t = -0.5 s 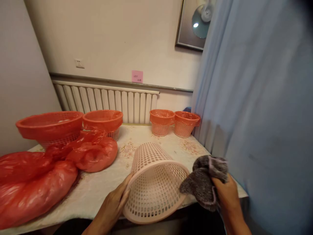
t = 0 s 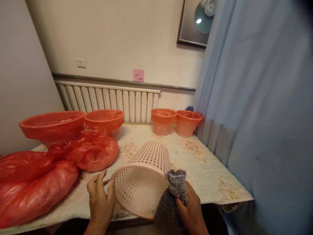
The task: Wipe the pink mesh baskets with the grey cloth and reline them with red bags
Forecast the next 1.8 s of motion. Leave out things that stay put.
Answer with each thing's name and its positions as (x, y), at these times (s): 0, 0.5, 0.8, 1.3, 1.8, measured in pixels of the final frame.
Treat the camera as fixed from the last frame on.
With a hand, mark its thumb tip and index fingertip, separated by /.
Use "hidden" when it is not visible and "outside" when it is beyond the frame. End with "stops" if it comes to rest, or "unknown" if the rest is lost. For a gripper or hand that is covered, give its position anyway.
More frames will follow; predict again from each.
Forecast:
pink mesh basket: (145, 176) (140, 178) (141, 181) (143, 173) (144, 166)
grey cloth: (171, 201) (167, 207) (184, 204) (150, 178) (187, 183)
left hand: (115, 179)/(110, 170) (158, 175)/(161, 185) (154, 179)/(154, 186) unknown
right hand: (180, 195)/(176, 181) (171, 209)/(166, 190) (188, 186)/(187, 179) (159, 186)/(155, 175) (194, 173)/(194, 167)

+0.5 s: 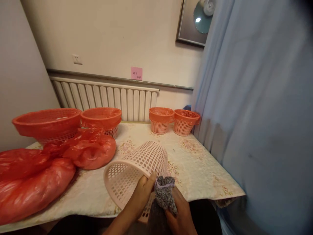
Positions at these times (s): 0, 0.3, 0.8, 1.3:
pink mesh basket: (137, 175) (138, 178) (140, 170) (141, 164)
grey cloth: (163, 202) (179, 199) (147, 176) (183, 180)
left hand: (155, 172)/(157, 182) (151, 176)/(151, 183) unknown
right hand: (167, 204)/(163, 187) (183, 183)/(182, 175) (156, 182)/(152, 173) (190, 170)/(190, 164)

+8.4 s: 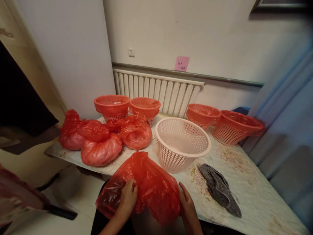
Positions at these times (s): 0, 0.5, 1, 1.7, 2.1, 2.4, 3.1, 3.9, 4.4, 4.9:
empty red plastic bag: (143, 186) (145, 187) (149, 192) (151, 207) (157, 194) (159, 189) (159, 188) (137, 196) (103, 168) (158, 120)
left hand: (136, 186)/(137, 185) (130, 174)/(131, 177) (117, 161)/(118, 161) (137, 159)/(138, 159) (117, 147)/(125, 150) (119, 191)/(129, 183) (125, 193)/(126, 190) unknown
right hand: (180, 190)/(179, 183) (176, 198)/(175, 191) (191, 197)/(190, 193) (200, 200)/(197, 191) (198, 194)/(197, 189) (196, 194)/(195, 191) (197, 195)/(196, 191) (188, 200)/(185, 190) (208, 151)/(198, 149) (193, 136)/(190, 133)

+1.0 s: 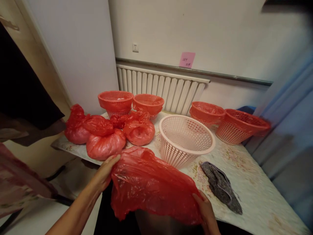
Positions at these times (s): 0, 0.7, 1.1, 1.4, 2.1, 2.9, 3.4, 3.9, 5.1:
pink mesh basket: (185, 141) (185, 141) (185, 141) (185, 141) (185, 141) (185, 141) (185, 141) (181, 146) (185, 156)
empty red plastic bag: (153, 186) (154, 200) (160, 189) (161, 183) (162, 182) (141, 189) (112, 160) (163, 116) (191, 128)
left hand: (121, 155)/(122, 156) (140, 155)/(141, 154) (122, 142)/(129, 145) (123, 184)/(132, 177) (129, 186)/(130, 183) unknown
right hand: (193, 193)/(192, 189) (202, 196)/(198, 187) (200, 190)/(199, 185) (198, 190)/(197, 187) (198, 191)/(198, 188) (191, 195)/(187, 186) (215, 147)/(205, 145) (197, 134)/(194, 130) (212, 127)/(197, 121)

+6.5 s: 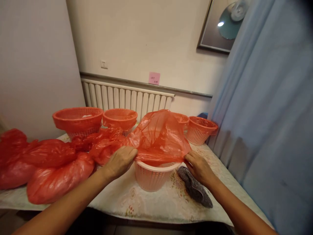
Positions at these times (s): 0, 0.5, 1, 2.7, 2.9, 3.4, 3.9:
pink mesh basket: (155, 168) (155, 168) (155, 168) (156, 164) (158, 178) (160, 175) (159, 174)
empty red plastic bag: (159, 138) (159, 145) (158, 147) (158, 152) (161, 162) (163, 167) (161, 163)
left hand: (134, 154)/(134, 158) (133, 167)/(132, 173) (131, 162)/(135, 165) unknown
right hand: (186, 160)/(185, 164) (186, 169)/(184, 174) unknown

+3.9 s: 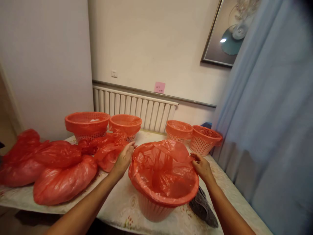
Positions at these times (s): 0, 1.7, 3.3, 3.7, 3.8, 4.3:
right hand: (193, 161)/(189, 154) (180, 146)/(183, 150) (190, 173)/(185, 168) unknown

